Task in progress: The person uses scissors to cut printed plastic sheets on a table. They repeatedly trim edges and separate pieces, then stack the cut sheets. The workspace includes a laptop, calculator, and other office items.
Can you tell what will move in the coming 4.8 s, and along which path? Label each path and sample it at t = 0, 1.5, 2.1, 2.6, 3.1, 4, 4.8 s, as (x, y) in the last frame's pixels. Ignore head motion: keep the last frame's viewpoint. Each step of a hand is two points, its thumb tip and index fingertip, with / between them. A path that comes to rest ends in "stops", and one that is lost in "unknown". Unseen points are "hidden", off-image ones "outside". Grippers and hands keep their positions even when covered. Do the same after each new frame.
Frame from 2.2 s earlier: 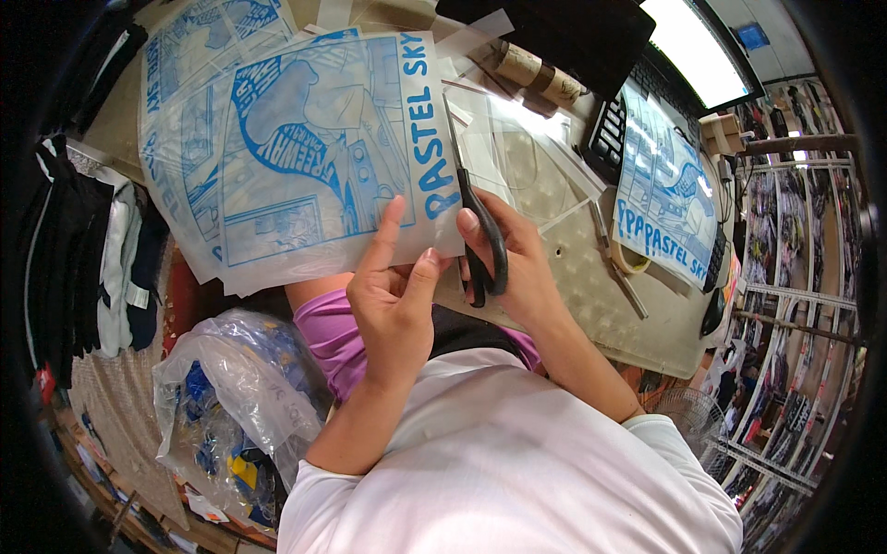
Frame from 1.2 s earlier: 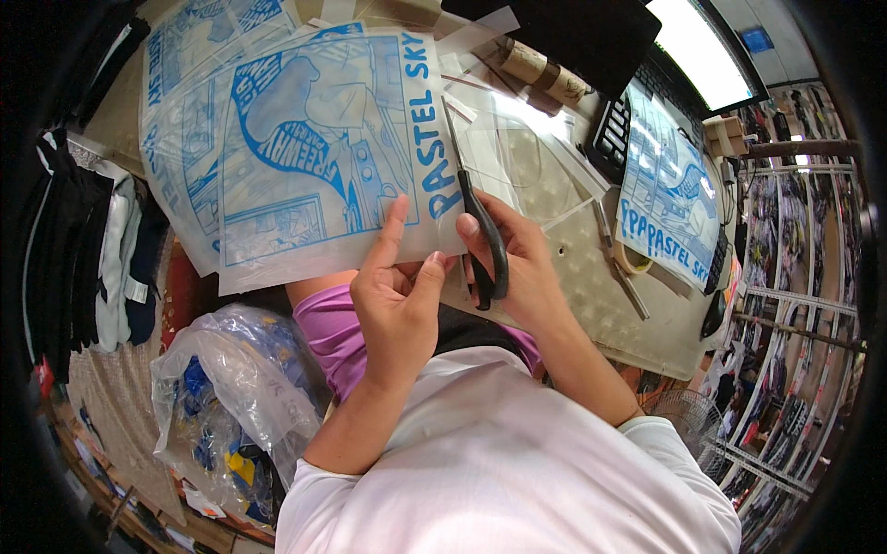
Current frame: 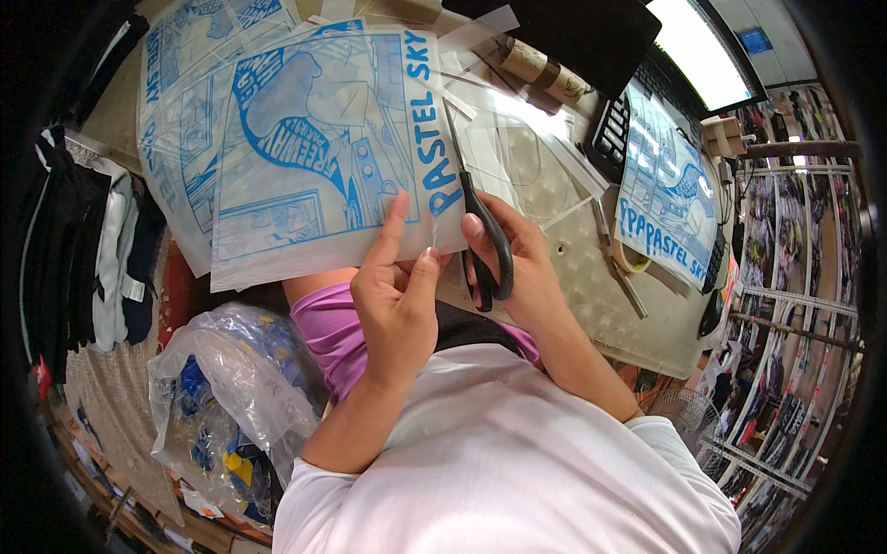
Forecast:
black-handled scissors: (471, 202) (445, 191) (446, 163) (469, 127) (524, 151) (581, 171) (573, 169)
translucent sheet with blue PASTEL SKY print: (327, 150) (311, 152) (320, 164) (345, 179) (298, 168) (278, 158) (256, 131)
left hand: (428, 256)/(406, 199) (409, 243)/(394, 200) (417, 263)/(395, 217) (434, 302)/(416, 254) (339, 286)/(332, 261) (205, 275)/(180, 241) (137, 141)/(134, 129)
right hand: (460, 219)/(454, 198) (426, 207)/(419, 194) (424, 173)/(420, 163) (448, 127)/(443, 127) (512, 166)/(510, 146) (566, 196)/(571, 159) (559, 197)/(565, 160)

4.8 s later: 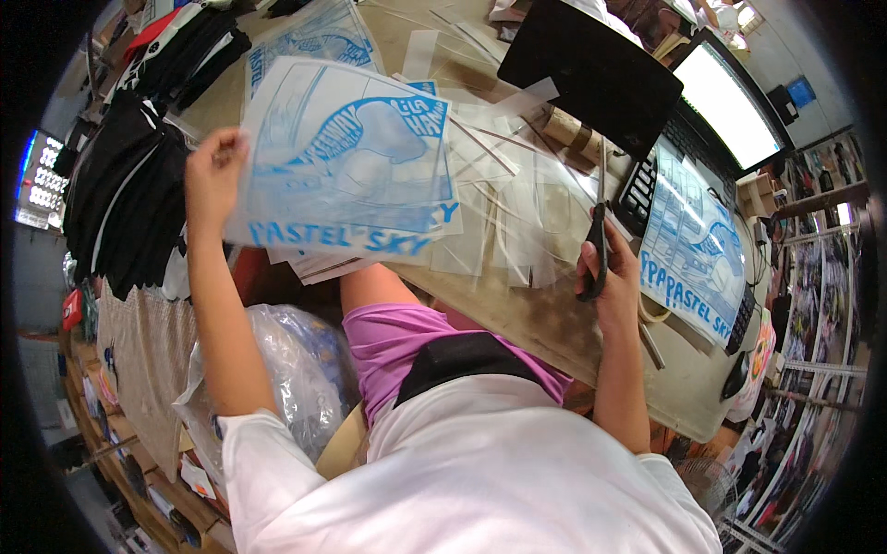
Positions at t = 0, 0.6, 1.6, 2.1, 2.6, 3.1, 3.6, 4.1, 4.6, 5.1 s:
black-handled scissors: (599, 222) (616, 222) (517, 254) (551, 262) (525, 268) (526, 279) (534, 280) (532, 290) (526, 283) (526, 285)
translucent sheet with blue PASTEL SKY print: (344, 159) (343, 155) (374, 173) (374, 163) (374, 160) (393, 169) (396, 166) (427, 178) stops
left hand: (246, 141)/(243, 130) (425, 161)/(418, 139) (454, 227)/(457, 206) (448, 204)/(450, 190) (437, 203)/(444, 185) (476, 218)/(477, 207) (446, 197)/(455, 188) (500, 244)/(508, 235) (503, 253)/(509, 249) (506, 253)/(507, 255)
right hand: (582, 244)/(595, 215) (598, 244)/(606, 211) (523, 260)/(504, 252) (569, 286)/(534, 258) (526, 291)/(510, 269) (526, 300)/(510, 283) (536, 301)/(516, 283) (532, 312)/(516, 294) (524, 302)/(512, 290) (521, 304)/(513, 290)

